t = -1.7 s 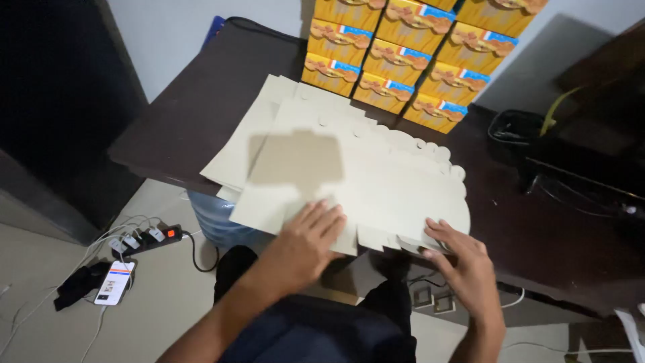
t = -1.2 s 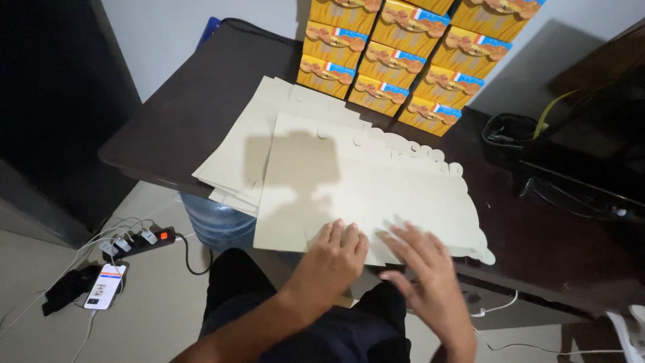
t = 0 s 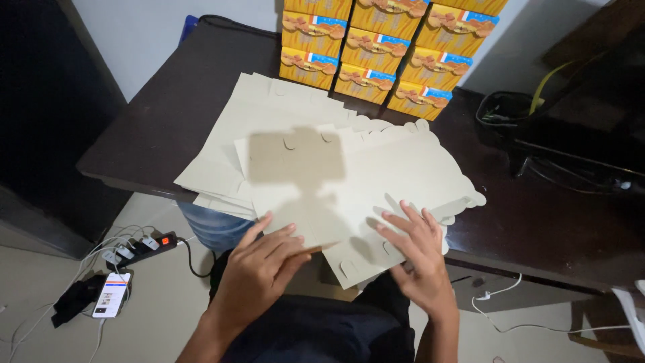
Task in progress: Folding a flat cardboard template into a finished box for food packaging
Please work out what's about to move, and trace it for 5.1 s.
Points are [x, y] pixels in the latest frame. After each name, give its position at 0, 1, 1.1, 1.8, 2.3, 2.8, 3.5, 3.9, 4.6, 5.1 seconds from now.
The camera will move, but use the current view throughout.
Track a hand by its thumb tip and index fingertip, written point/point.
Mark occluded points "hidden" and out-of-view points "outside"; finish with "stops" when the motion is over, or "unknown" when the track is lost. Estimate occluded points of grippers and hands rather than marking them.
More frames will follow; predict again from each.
cardboard food box template with yellow and blue print: [353, 197] [361, 187] [361, 183] [380, 177] [376, 177] [383, 174] [379, 176] [378, 174] stops
left hand: [308, 256]/[305, 250] [394, 234]/[378, 229] [401, 257]/[388, 244] [415, 229]/[411, 238] [363, 248]/[412, 219] [385, 243]/[413, 229] [384, 243]/[404, 233] [411, 268]/[400, 242] [392, 252]/[385, 233] [389, 250]/[385, 237]
right hand: [397, 256]/[379, 228] [396, 256]/[385, 249] [406, 252]/[399, 251] [404, 258]/[404, 254] [402, 248]/[399, 246] [412, 245]/[402, 243] [415, 243]/[403, 241] [410, 257]/[406, 245] [394, 249]/[393, 246] [392, 252]/[391, 248]

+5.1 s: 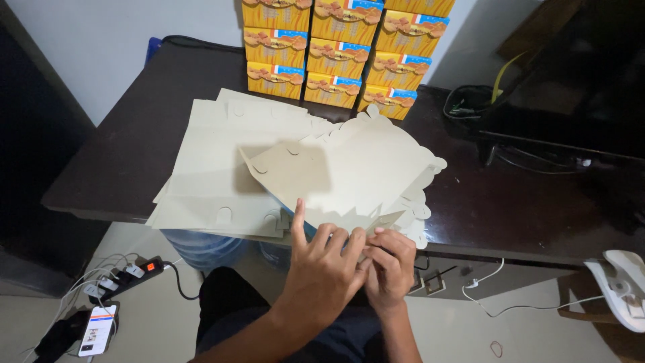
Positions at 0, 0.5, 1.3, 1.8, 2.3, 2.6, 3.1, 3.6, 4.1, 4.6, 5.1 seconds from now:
cardboard food box template with yellow and blue print: [343, 178] [338, 180] [331, 178] [332, 178] [328, 181] [332, 182] [332, 183] [334, 183] [334, 185] [331, 182] [329, 172]
left hand: [364, 250]/[359, 238] [358, 254]/[355, 233] [320, 231]/[321, 234] [307, 229]/[309, 230] [304, 231]/[300, 236] [298, 226]/[295, 238] [299, 220]/[292, 235] [309, 228]/[312, 210] [327, 220]/[328, 236] [345, 228]/[335, 228] [342, 227]/[347, 201]
right hand: [368, 252]/[367, 248] [367, 250]/[363, 250] [370, 244]/[397, 219] [371, 235]/[368, 226] [365, 238]/[363, 231] [365, 240]/[361, 234] [368, 241]/[359, 235] [374, 237]/[362, 234] [369, 225]/[370, 219] [365, 222]/[353, 222] [349, 228]/[339, 222]

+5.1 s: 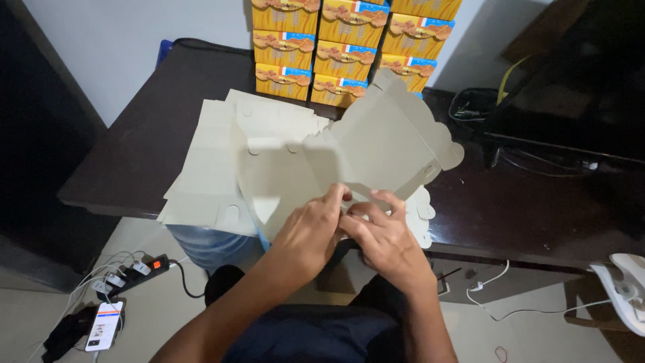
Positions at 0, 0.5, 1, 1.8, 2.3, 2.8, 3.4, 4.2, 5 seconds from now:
cardboard food box template with yellow and blue print: [333, 171] [317, 171] [310, 171] [302, 174] [306, 174] [308, 176] [304, 180] stops
left hand: [344, 226]/[350, 200] [328, 227]/[343, 216] [327, 226]/[325, 229] [327, 223]/[322, 223] [332, 226]/[334, 225] [343, 239]/[344, 233] [341, 257]/[343, 243] [325, 228]/[328, 232] [307, 223]/[321, 224]
right hand: [351, 226]/[341, 221] [341, 260]/[333, 259] [337, 248]/[332, 243] [335, 244]/[336, 245] [347, 245]/[346, 244] [351, 245]/[349, 246] [351, 248]/[370, 247] [333, 243]/[337, 229] [332, 241]/[333, 231]

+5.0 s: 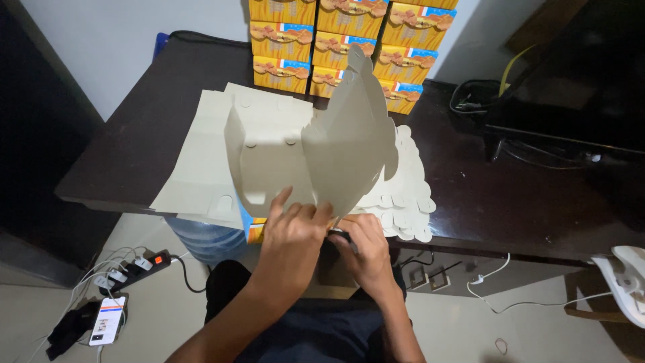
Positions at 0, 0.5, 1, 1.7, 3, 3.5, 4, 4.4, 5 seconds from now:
cardboard food box template with yellow and blue print: [302, 169] [304, 164] [308, 162] [308, 159] [343, 141] [346, 149] [361, 166] [364, 171] [351, 169]
left hand: [308, 217]/[321, 217] [305, 216]/[320, 218] [348, 203]/[343, 205] [253, 178]/[265, 166] [269, 193]/[275, 171] [314, 233]/[320, 202] [301, 242]/[345, 218] [347, 235]/[365, 215] [368, 213]/[369, 217]
right hand: [333, 234]/[334, 225] [332, 233]/[333, 222] [331, 236]/[363, 209] [291, 253]/[307, 231] [370, 196]/[374, 174] [331, 214]/[325, 208] [387, 234]/[376, 249] [427, 237]/[401, 233] [404, 223]/[402, 205]

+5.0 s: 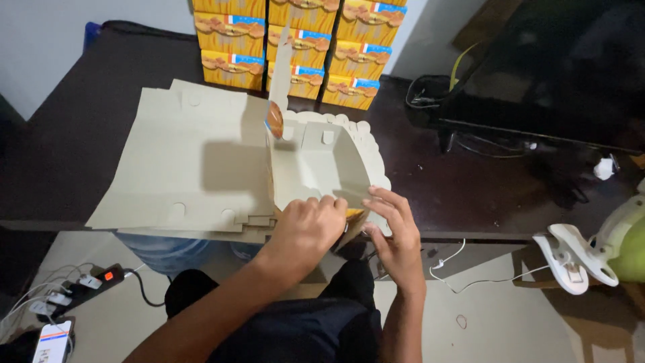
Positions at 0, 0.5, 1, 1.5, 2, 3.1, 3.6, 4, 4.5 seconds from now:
cardboard food box template with yellow and blue print: [310, 169] [318, 167] [313, 171] [321, 172] [282, 173] [271, 173] [272, 172] [265, 166] [278, 167]
left hand: [330, 213]/[331, 217] [320, 234]/[333, 230] [322, 244]/[337, 230] [330, 259]/[340, 242] [321, 241]/[332, 236] [261, 225]/[271, 241] [277, 223]/[283, 230] [284, 205]/[281, 207] [327, 193]/[335, 165]
right hand: [366, 222]/[363, 204] [362, 224]/[370, 222] [374, 222]/[382, 220] [366, 209]/[372, 209] [348, 226]/[348, 203] [342, 224]/[333, 224] [328, 230]/[319, 229] [321, 231]/[314, 232] [321, 234]/[315, 247]

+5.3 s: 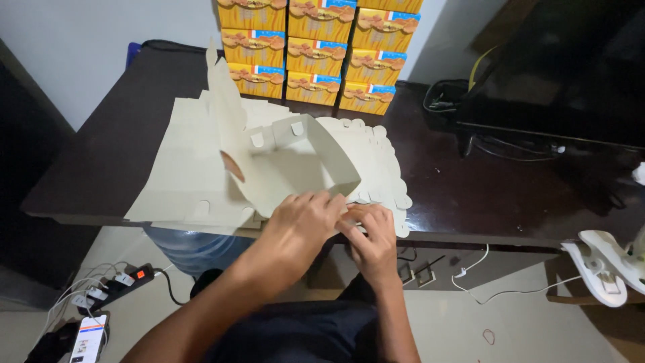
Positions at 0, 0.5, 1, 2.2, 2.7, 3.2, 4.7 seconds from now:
cardboard food box template with yellow and blue print: [284, 164] [288, 164] [298, 164] [288, 182] [283, 188] [286, 184] [298, 176]
left hand: [329, 220]/[336, 213] [311, 204]/[318, 188] [342, 209]/[361, 182] [352, 217]/[360, 207] [355, 233]/[368, 210] [354, 222]/[355, 223] [342, 222]/[346, 211]
right hand: [345, 223]/[337, 226] [337, 225]/[327, 230] [346, 226]/[339, 232] [360, 235]/[360, 230] [361, 232]/[364, 228] [365, 224]/[377, 222] [348, 222]/[370, 202]

